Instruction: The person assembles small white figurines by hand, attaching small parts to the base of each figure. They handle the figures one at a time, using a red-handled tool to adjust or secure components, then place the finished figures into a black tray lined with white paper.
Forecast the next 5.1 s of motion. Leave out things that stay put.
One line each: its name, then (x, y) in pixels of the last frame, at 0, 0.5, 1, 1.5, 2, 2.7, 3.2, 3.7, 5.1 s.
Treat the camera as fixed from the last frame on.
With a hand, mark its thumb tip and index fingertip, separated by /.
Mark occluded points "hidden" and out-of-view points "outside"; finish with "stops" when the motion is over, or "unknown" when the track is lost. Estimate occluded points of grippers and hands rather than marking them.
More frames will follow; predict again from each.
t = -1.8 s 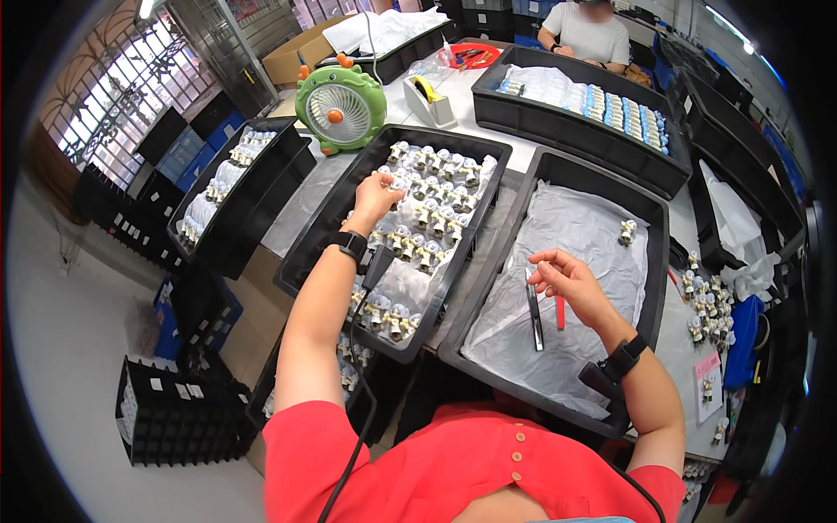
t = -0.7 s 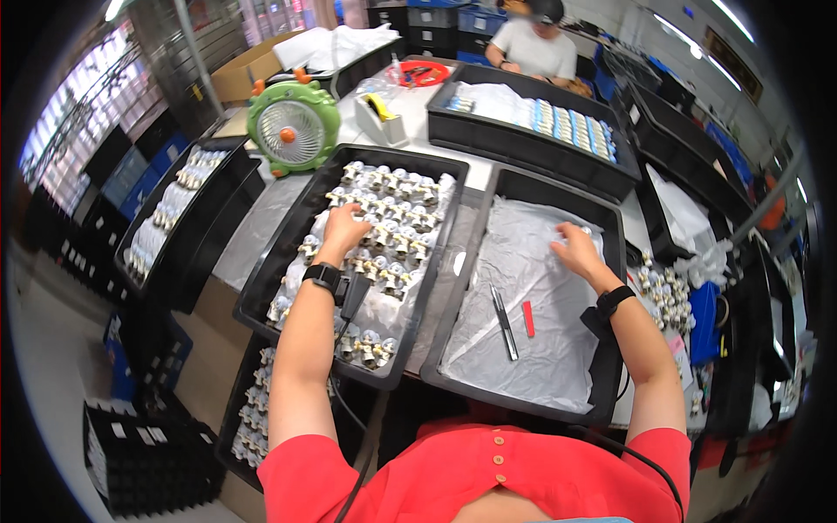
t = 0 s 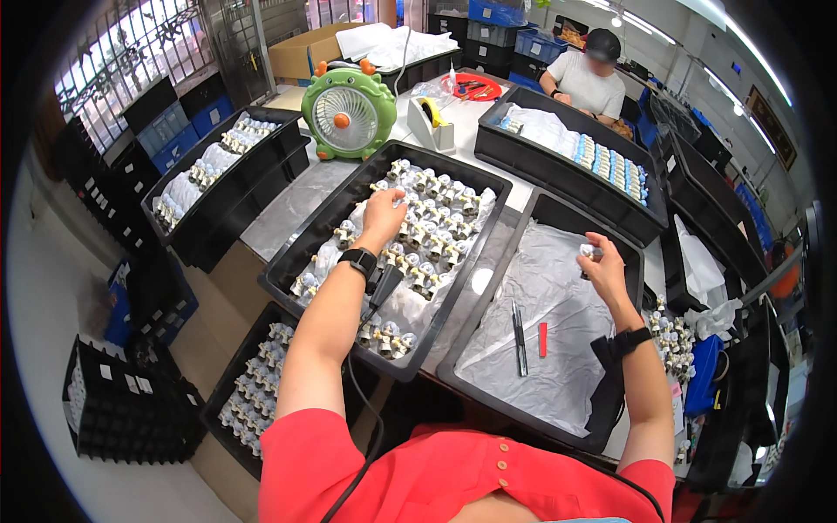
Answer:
small white figurine: (588, 256) (578, 284) (593, 262) (590, 256) (592, 261) (596, 260) (594, 262) (590, 262) (583, 262)
left hand: (406, 207)/(402, 196) (550, 290)/(540, 268) (548, 293)/(540, 263) (547, 293)/(540, 261) (539, 275)/(539, 259) (534, 271)/(542, 258) (528, 269)/(539, 262) (529, 271)/(538, 267) (543, 287)/(542, 271)
right hand: (581, 260)/(586, 238) (541, 296)/(554, 260) (531, 317)/(549, 264) (531, 319)/(551, 263) (530, 321)/(553, 259) (531, 319)/(553, 262) (532, 318)/(553, 261) (535, 315)/(556, 260) (535, 311)/(552, 262)

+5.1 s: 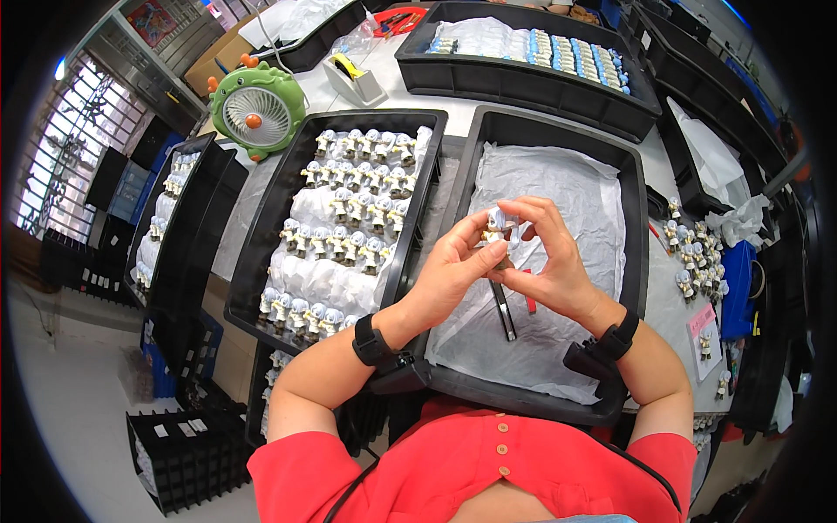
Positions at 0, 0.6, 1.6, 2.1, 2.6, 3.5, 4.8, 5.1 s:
left hand: (501, 240)/(503, 213) (500, 243)/(507, 202) (509, 260)/(509, 203) (507, 250)/(503, 200) unknown
right hand: (501, 270)/(503, 205) (496, 269)/(511, 193) stops

